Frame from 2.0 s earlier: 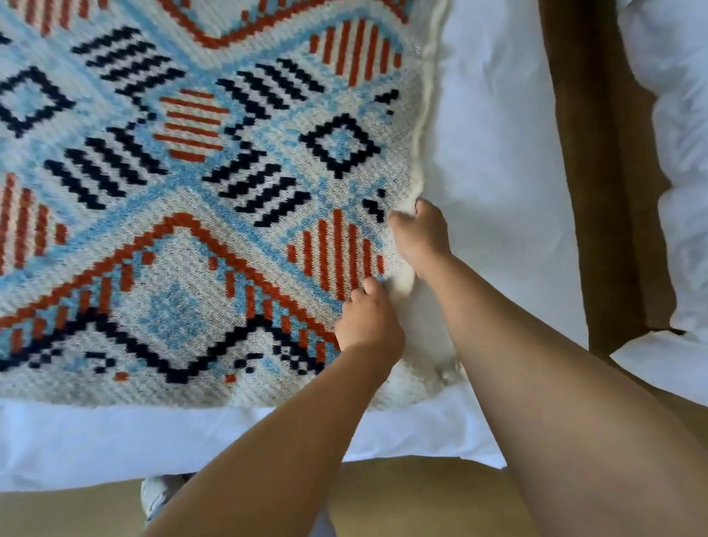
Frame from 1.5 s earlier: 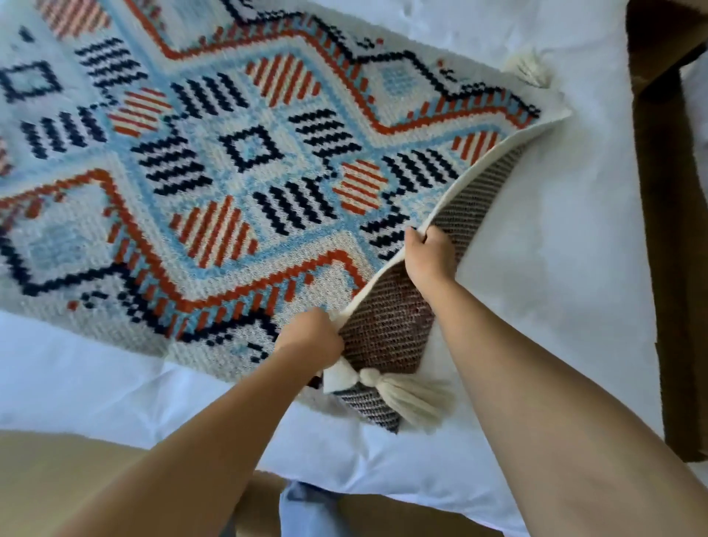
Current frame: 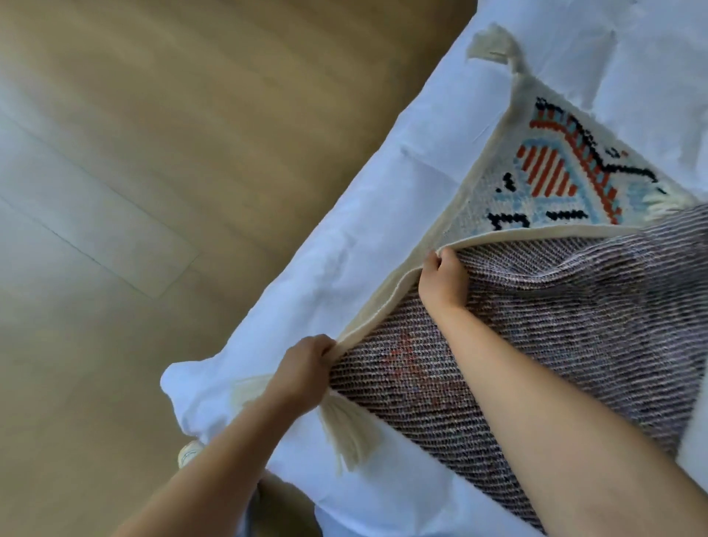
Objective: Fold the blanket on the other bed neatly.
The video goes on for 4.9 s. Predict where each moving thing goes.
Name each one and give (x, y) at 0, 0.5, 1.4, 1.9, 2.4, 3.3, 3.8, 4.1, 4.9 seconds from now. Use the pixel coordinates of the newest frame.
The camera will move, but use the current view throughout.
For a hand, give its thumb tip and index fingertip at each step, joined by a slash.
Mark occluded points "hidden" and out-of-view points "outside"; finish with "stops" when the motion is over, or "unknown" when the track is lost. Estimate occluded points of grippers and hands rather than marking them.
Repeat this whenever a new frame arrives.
patterned knit blanket with tassels: (564, 299) (535, 333) (580, 269) (590, 227) (615, 248) (627, 214) (610, 155) (618, 143) (603, 189)
left hand: (327, 349)/(336, 362) (303, 372)/(313, 361) (468, 182)/(481, 190) (505, 124)/(514, 137) (622, 173)/(621, 181) (588, 129)/(580, 132) (498, 54)/(492, 62) (503, 60)/(524, 62) (501, 85)/(534, 102)
right hand: (431, 250)/(429, 267) (377, 290)/(403, 278) (479, 209)/(484, 212) (521, 171)/(528, 181) (617, 196)/(617, 201) (573, 157)/(571, 167) (508, 97)/(504, 106) (513, 85)/(517, 97) (495, 129)/(505, 139)

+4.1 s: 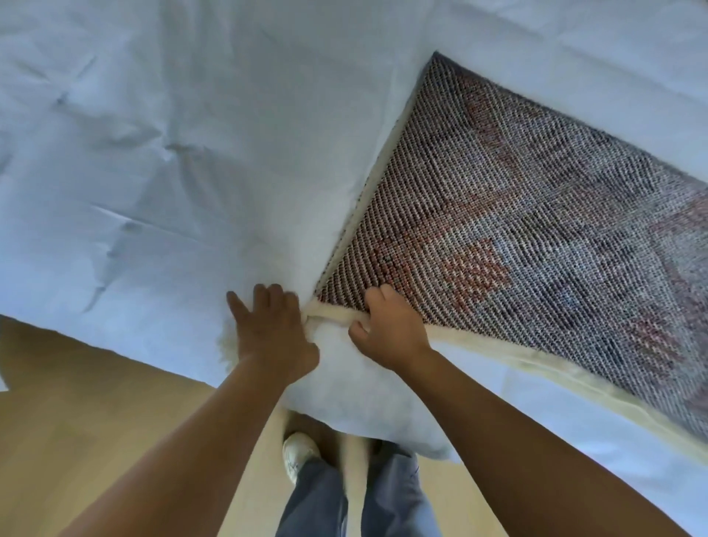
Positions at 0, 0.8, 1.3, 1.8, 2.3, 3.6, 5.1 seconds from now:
patterned knit blanket with tassels: (520, 227) (567, 243) (565, 252) (586, 246) (658, 258) (496, 211) (484, 209)
left hand: (305, 333)/(285, 294) (369, 337)/(385, 289) (471, 353)/(469, 342) (672, 341)/(662, 346) outside/(704, 325) (410, 211)/(393, 213) (352, 244)/(343, 240)
right hand: (356, 317)/(367, 307) (456, 345)/(452, 325) (536, 379)/(525, 368) (707, 376)/outside outside (375, 263)/(385, 261) (363, 271)/(356, 270)

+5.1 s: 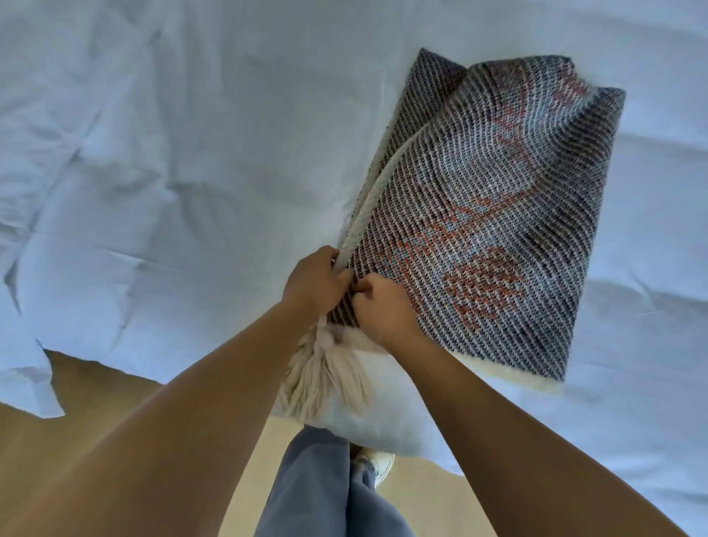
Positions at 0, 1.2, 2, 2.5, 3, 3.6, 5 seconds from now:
patterned knit blanket with tassels: (481, 216) (478, 195) (479, 188) (496, 172) (489, 188) (478, 190) (478, 202)
left hand: (348, 264)/(341, 260) (430, 71)/(411, 77) (453, 115)/(433, 82) (492, 154)/(487, 125) (457, 182)/(437, 150) (424, 241)/(400, 209) (447, 107)/(430, 81)
right hand: (360, 292)/(354, 291) (442, 115)/(462, 99) (517, 112)/(535, 91) (496, 168)/(500, 147) (500, 204)/(525, 179) (486, 255)/(495, 252) (536, 124)/(566, 119)

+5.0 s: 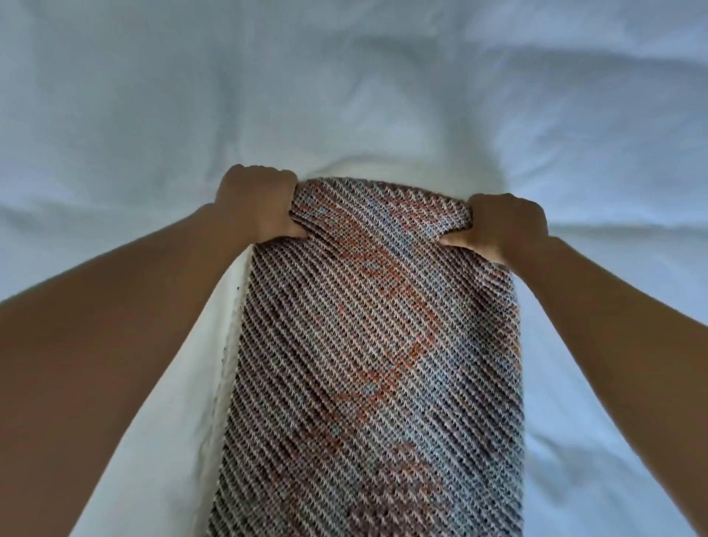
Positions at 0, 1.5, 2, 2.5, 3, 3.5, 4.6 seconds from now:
patterned knit blanket with tassels: (376, 365) outside (361, 510) (359, 530) (358, 533) (335, 510) (345, 498)
left hand: (314, 234)/(285, 197) outside (308, 452)/(264, 396) (303, 510)/(258, 457) outside/(294, 532) (502, 526)/(452, 472) outside/(479, 523)
right hand: (435, 235)/(472, 219) outside (368, 478)/(384, 415) (343, 528)/(367, 454) outside/(426, 510) (488, 430)/(485, 392) (503, 391)/(488, 377)

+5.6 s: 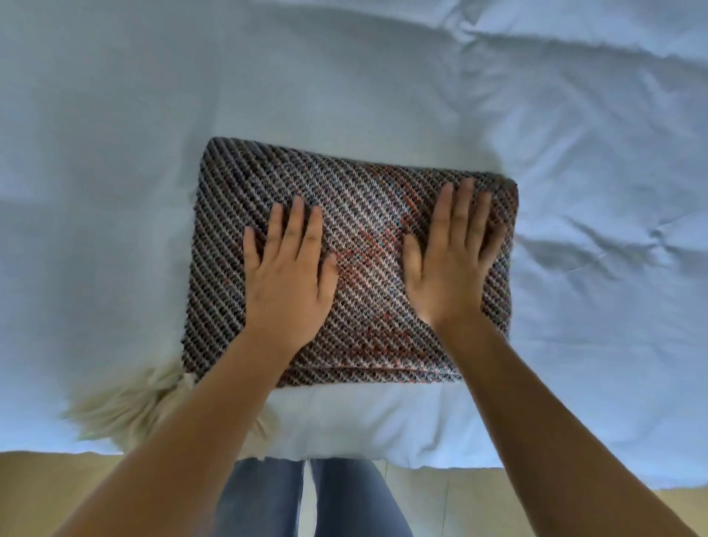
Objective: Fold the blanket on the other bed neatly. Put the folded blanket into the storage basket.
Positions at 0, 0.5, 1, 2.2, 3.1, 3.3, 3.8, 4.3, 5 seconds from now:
patterned knit blanket with tassels: (352, 266) (359, 266) (360, 280) outside outside outside outside outside outside
left hand: (335, 250)/(310, 203) (275, 245)/(227, 217) (296, 270)/(275, 225) outside outside outside outside outside outside
right hand: (410, 229)/(451, 181) (379, 244)/(436, 199) (456, 278)/(479, 275) outside outside outside outside outside outside

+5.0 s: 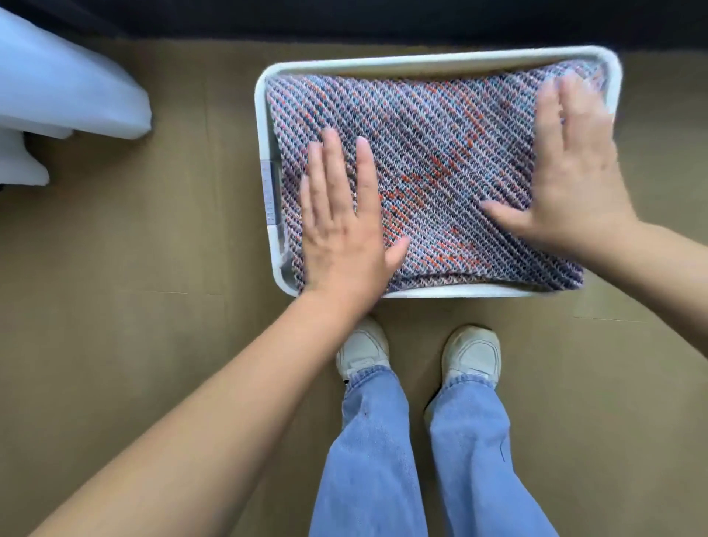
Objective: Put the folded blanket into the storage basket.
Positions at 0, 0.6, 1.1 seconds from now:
patterned knit blanket with tassels: (437, 183) (420, 180) (419, 185)
left hand: (407, 234)/(350, 140) (380, 260)/(346, 169) (366, 189)/(343, 119)
right hand: (480, 209)/(539, 89) (455, 248)/(481, 143) (453, 181)/(452, 109)

